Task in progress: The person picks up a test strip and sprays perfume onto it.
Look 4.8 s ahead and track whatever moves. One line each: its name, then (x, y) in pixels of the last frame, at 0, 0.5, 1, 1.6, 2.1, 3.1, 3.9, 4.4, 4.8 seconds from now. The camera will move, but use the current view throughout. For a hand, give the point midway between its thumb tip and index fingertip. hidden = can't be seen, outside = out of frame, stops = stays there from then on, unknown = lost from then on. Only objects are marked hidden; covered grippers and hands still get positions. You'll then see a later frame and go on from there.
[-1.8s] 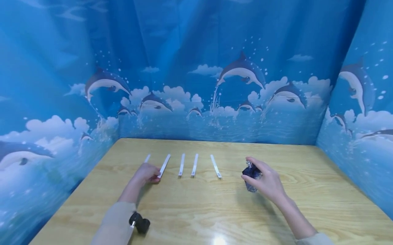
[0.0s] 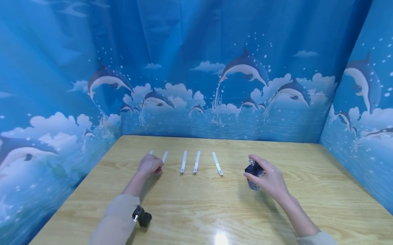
white paper test strip: (184, 163) (184, 163) (184, 163) (184, 163) (185, 162) (186, 157) (196, 156) (203, 160) (208, 165)
left hand: (162, 166) (173, 166) (178, 169) (181, 170) (182, 170) (182, 168) (191, 168) (197, 171) (202, 176)

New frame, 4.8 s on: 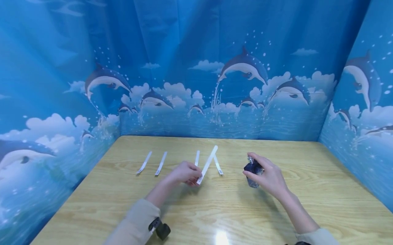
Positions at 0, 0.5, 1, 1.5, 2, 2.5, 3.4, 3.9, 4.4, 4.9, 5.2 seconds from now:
white paper test strip: (208, 165) (212, 171) (215, 173) (216, 173) (214, 173) (214, 173) (213, 174) (211, 173) (209, 172) (201, 168) (194, 165)
left hand: (201, 177) (205, 181) (208, 182) (209, 182) (207, 182) (207, 182) (205, 183) (205, 182) (203, 181) (196, 177) (190, 174)

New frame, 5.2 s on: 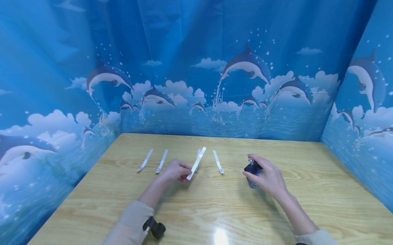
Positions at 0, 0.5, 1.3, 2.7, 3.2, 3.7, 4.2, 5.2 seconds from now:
white paper test strip: (196, 163) (182, 159) (180, 161) stops
white paper test strip: (198, 154) (198, 154) (198, 154) (198, 154) (198, 154) (198, 154) (198, 162) (200, 159)
left hand: (191, 173) (181, 167) (177, 168) (172, 167) (184, 164) (191, 166) (196, 168) (193, 170)

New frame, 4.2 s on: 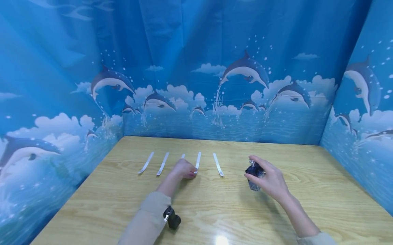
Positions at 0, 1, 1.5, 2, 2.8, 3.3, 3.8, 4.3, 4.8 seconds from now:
white paper test strip: (198, 163) (199, 160) (200, 158) (205, 156) (210, 160) (217, 166) (221, 169) stops
left hand: (196, 171) (194, 171) (195, 169) (199, 167) (203, 170) (208, 176) (210, 179) stops

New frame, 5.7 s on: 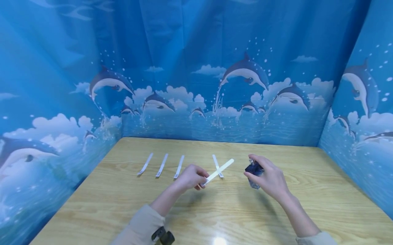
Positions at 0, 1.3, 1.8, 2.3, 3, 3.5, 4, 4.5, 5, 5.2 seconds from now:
white paper test strip: (219, 171) (215, 171) (212, 168) (211, 160) (209, 156) (207, 158) (202, 162) (199, 164) stops
left hand: (207, 181) (204, 180) (203, 178) (201, 171) (202, 168) (203, 170) (197, 173) (195, 174) stops
right hand: (247, 165) (248, 165) (249, 163) (251, 161) stops

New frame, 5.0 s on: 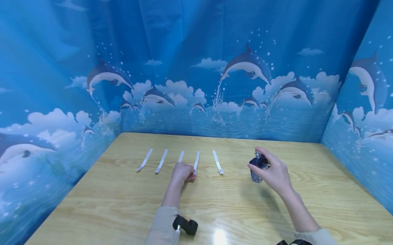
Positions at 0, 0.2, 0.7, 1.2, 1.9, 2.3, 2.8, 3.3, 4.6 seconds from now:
white paper test strip: (218, 162) (218, 162) (218, 162) (218, 162) (218, 162) (218, 162) (218, 160) (218, 160) (220, 153)
left hand: (193, 171) (192, 171) (192, 166) (204, 164) (217, 172) (222, 172) (222, 172) (218, 167) (209, 165)

